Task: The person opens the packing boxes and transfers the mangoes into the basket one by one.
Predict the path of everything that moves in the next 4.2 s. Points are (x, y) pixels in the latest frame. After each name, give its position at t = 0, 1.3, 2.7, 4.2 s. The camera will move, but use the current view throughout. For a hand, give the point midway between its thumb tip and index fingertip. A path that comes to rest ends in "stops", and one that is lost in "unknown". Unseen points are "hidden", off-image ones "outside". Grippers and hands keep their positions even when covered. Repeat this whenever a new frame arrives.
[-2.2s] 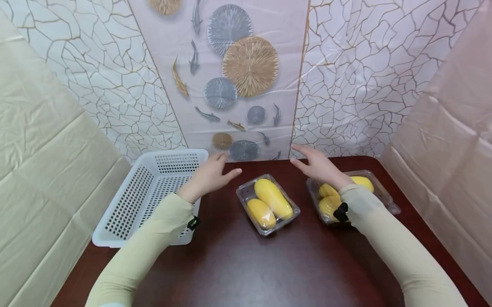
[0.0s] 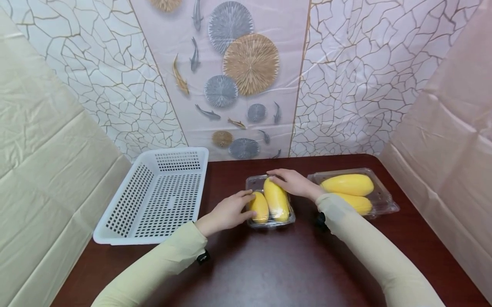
small orange-yellow mango: (259, 207) (262, 201) (260, 190) (258, 189)
left hand: (262, 203) (255, 200) (251, 184) (247, 193)
right hand: (273, 175) (289, 179) (293, 184) (294, 186)

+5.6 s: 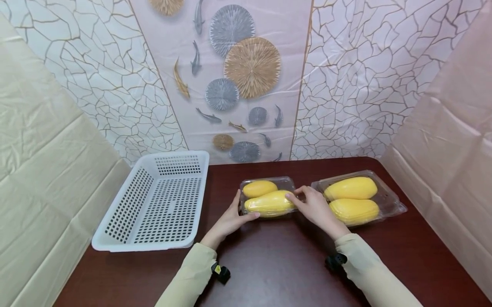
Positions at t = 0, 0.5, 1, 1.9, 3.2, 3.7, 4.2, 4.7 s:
right hand: (294, 194) (294, 192) (285, 192) (277, 195) (270, 195) (269, 197) (267, 197) (265, 195)

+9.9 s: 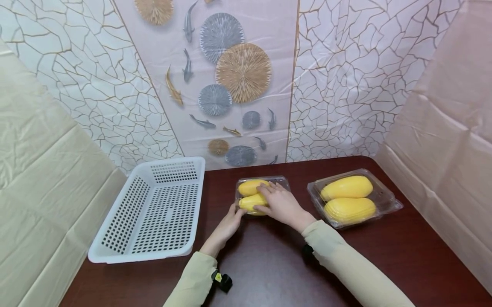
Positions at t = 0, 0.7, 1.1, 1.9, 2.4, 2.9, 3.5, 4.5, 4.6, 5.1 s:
right hand: (260, 197) (267, 196) (273, 195) (278, 195) stops

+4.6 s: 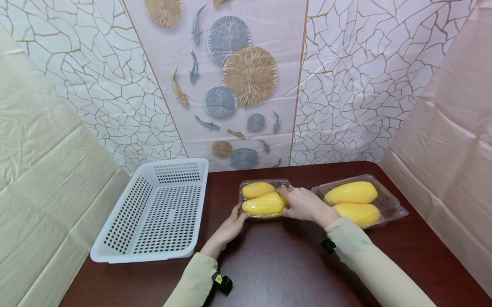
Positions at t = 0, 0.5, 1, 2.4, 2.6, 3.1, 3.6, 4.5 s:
right hand: (284, 199) (284, 199) (284, 198) (282, 181) (283, 177) (284, 170) (292, 161) (293, 160)

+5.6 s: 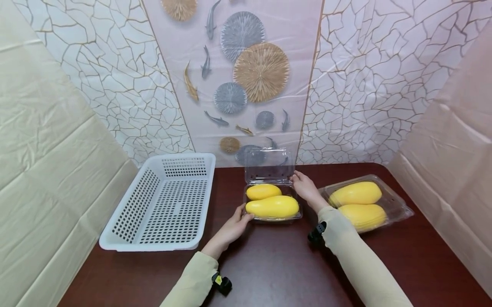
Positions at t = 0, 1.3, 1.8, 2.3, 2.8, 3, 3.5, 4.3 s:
small clear plastic clamshell box: (272, 194) (270, 203) stops
left hand: (254, 206) (252, 215) (253, 217) (249, 212) (252, 198) (256, 197) (262, 194) (269, 196)
right hand: (299, 172) (294, 190) (293, 194) stops

